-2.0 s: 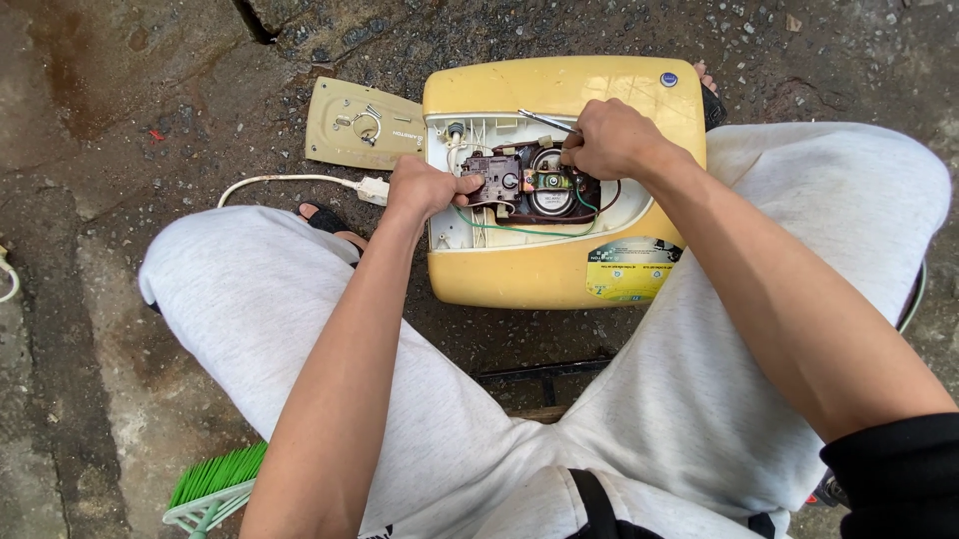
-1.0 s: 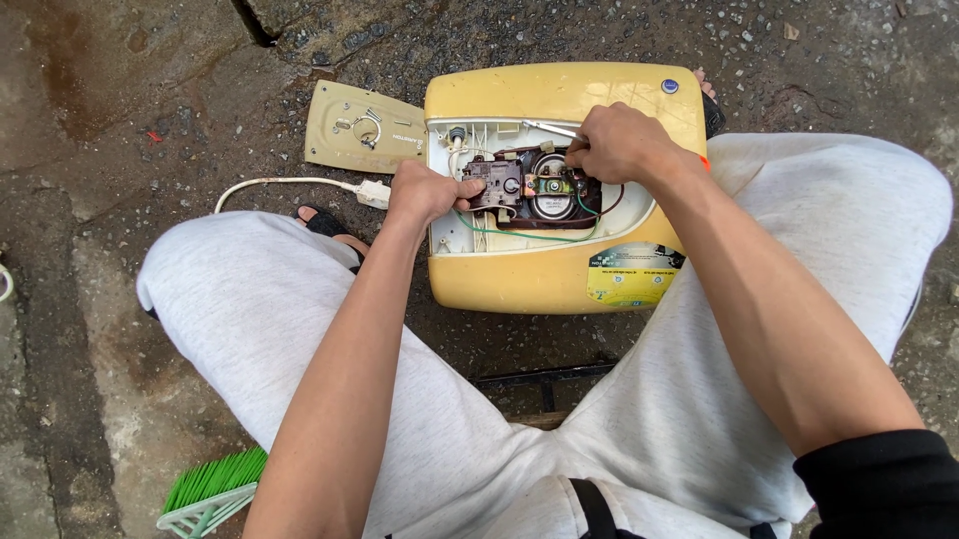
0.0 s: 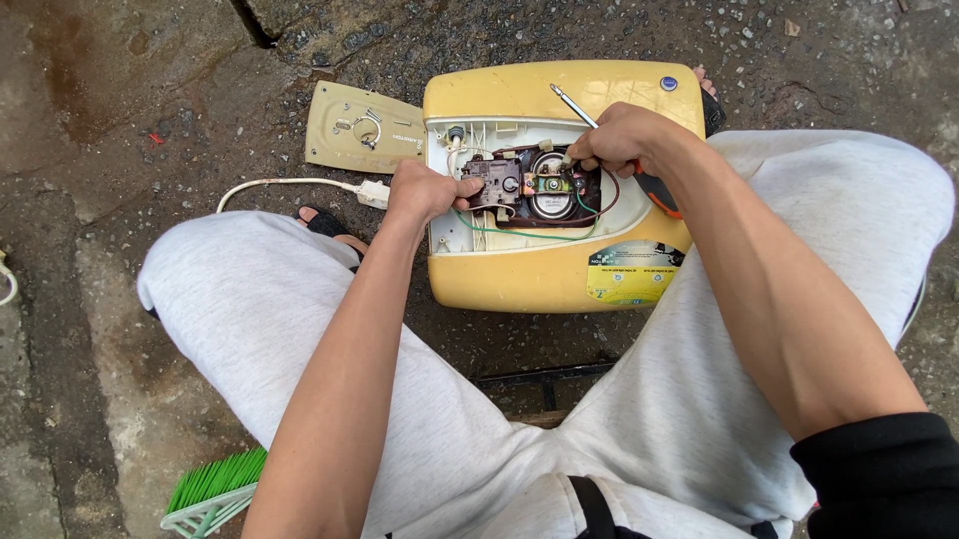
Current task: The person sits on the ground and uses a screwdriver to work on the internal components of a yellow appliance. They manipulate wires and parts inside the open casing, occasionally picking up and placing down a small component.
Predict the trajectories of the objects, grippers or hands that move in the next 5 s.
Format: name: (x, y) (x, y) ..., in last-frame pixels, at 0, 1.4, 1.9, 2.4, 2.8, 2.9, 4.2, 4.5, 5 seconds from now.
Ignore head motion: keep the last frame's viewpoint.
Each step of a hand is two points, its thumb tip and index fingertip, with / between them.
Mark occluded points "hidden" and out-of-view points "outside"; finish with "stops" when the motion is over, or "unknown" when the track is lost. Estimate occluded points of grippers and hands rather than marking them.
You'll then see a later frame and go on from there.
screwdriver with orange and black handle: (611, 147) (625, 146) (594, 146) (601, 147) (602, 149) (603, 148) (606, 152) (611, 150) (615, 173)
brown wire with connector: (616, 184) (616, 192) (613, 196) (616, 196) (615, 196) (616, 195) (613, 202) stops
right hand: (577, 153)/(575, 160) (575, 141)/(584, 160) (565, 161)/(566, 160) (567, 165)/(575, 170) (569, 162)/(579, 180) (570, 162)/(581, 179) (572, 168)/(588, 174) (577, 166)/(586, 173) (590, 180)/(574, 177)

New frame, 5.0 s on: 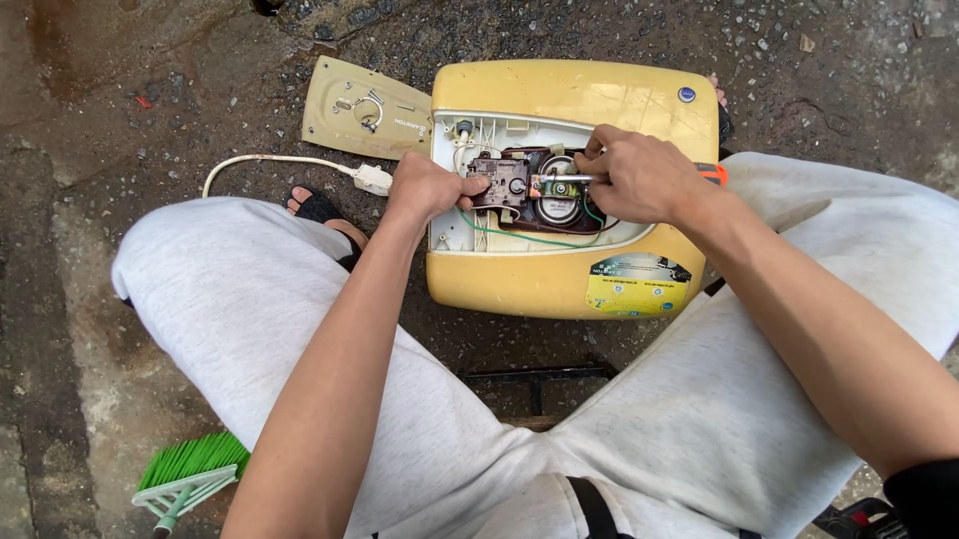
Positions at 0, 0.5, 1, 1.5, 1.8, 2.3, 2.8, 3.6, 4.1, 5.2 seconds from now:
screwdriver with orange and black handle: (626, 178) (630, 170) (619, 161) (594, 136) (591, 136) (597, 139) (590, 150) (582, 127) (600, 64) (621, 73)
right hand: (600, 184)/(583, 181) (605, 176)/(584, 174) (600, 175)/(587, 174) (561, 160)/(557, 158) (561, 160)/(557, 159) (569, 166)/(561, 162) (559, 167)/(569, 161) (544, 157)/(553, 157) (565, 7)/(591, 73) (606, 4)/(629, 59)

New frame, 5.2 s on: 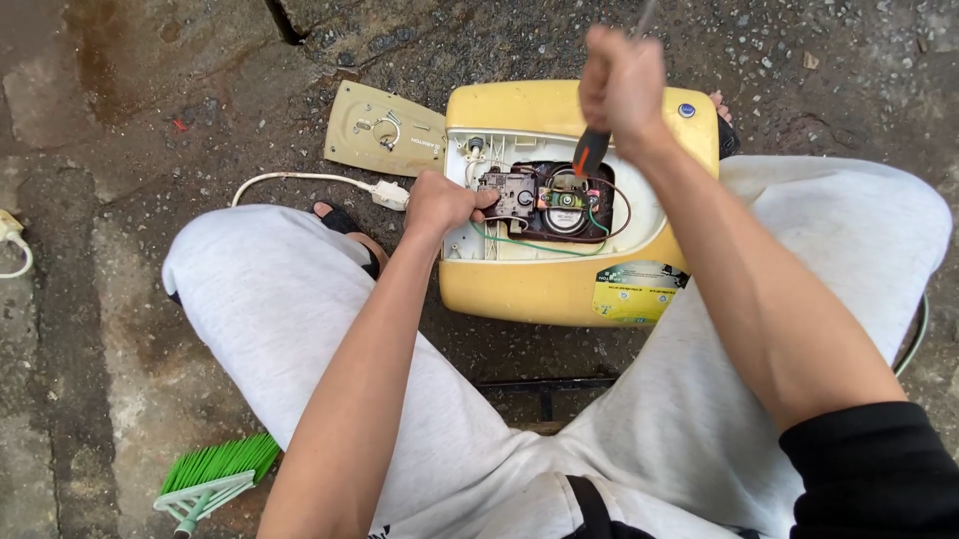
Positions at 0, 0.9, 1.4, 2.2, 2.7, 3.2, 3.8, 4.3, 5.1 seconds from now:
screwdriver with orange and black handle: (616, 87) (573, 164) (573, 162) (624, 147) (579, 131) (637, 122) (704, 92) (739, 85) (755, 98)
left hand: (489, 199)/(476, 211) (494, 206)/(477, 222) (496, 209)/(477, 225) (493, 212)/(481, 227) (493, 213)/(479, 225) (497, 208)/(482, 225) (498, 211)/(460, 193) (333, 157)/(268, 149) (335, 199)/(344, 201)
right hand: (601, 24)/(623, 74) (528, 190)/(565, 194) (526, 191)/(562, 193) (572, 154)/(614, 179) (579, 54)/(563, 148) (590, 133)/(632, 159) (638, 91)/(671, 125) (692, 77)/(711, 123) (693, 87)/(749, 136)

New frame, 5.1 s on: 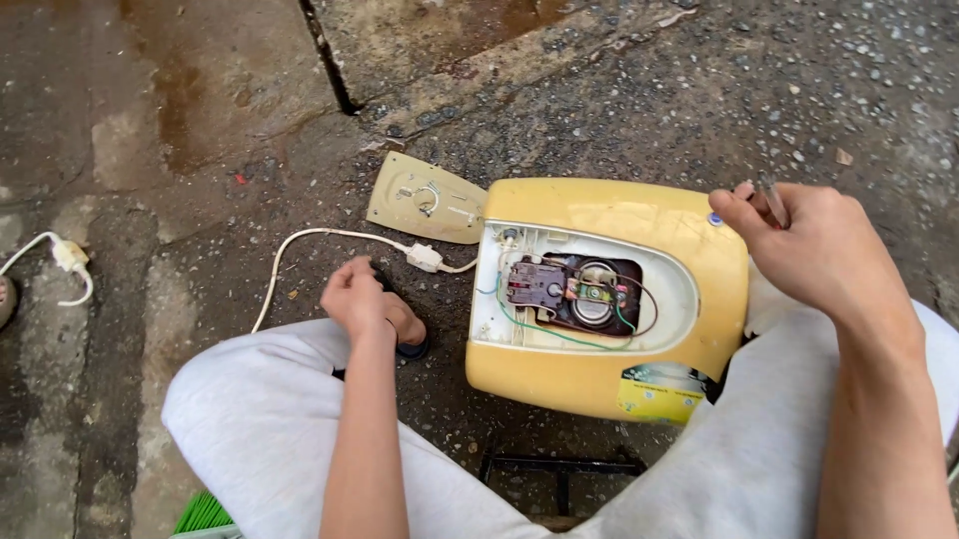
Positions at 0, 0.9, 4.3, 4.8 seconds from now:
screwdriver with orange and black handle: (785, 225) (734, 338) hidden hidden
left hand: (356, 260)/(365, 261) (390, 231)/(389, 235) (429, 215)/(431, 228) (450, 237)/(447, 238)
right hand: (722, 203)/(777, 259) (700, 365)/(718, 307) unknown

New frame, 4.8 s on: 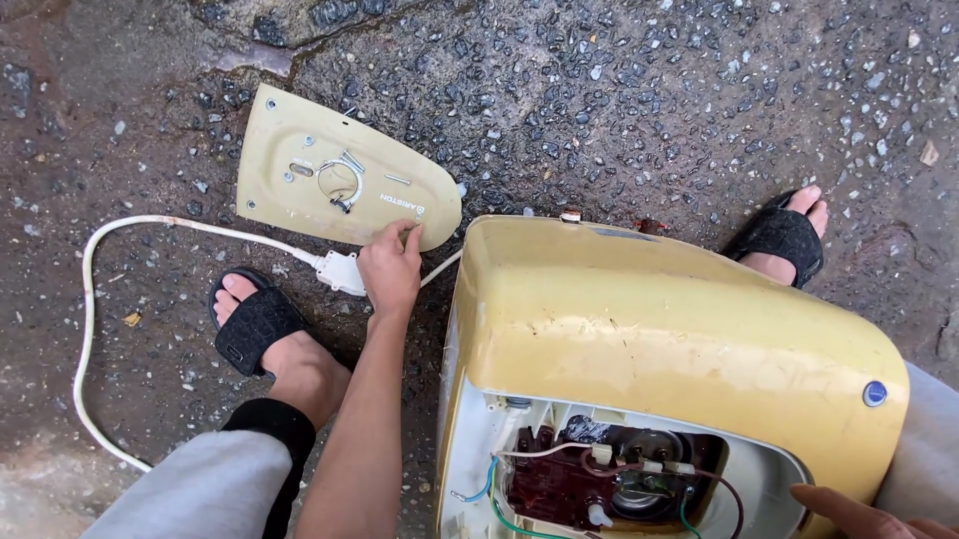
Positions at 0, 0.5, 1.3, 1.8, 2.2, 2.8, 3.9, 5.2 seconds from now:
left hand: (414, 230)/(410, 230) (416, 233)/(410, 233) outside outside outside outside outside outside

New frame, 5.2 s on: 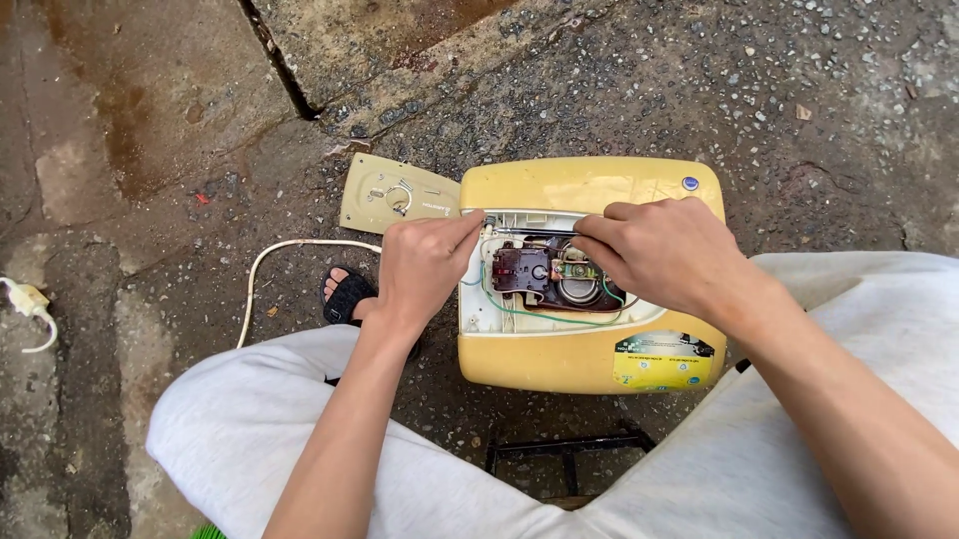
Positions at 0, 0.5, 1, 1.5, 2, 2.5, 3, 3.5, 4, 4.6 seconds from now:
screwdriver with orange and black handle: (617, 235) (618, 231) (619, 247) (620, 243) (633, 219) (623, 227) (632, 221) (629, 224) stops
small metal screw: (490, 226) (498, 223) (504, 234) (508, 232) (511, 234) (501, 241) (505, 224) stops
left hand: (475, 220)/(486, 216) (483, 222)/(495, 220) (484, 227)/(496, 231) (491, 229)/(502, 233) (497, 236)/(506, 236) (491, 238)/(503, 236) (485, 228)/(500, 224) stops
right hand: (589, 235)/(598, 234) (593, 235)/(602, 238) (590, 246)/(605, 259) (597, 247)/(606, 258) (601, 222)/(607, 218) (592, 226)/(590, 224) (595, 217)/(601, 217) (592, 224)/(593, 222) stops

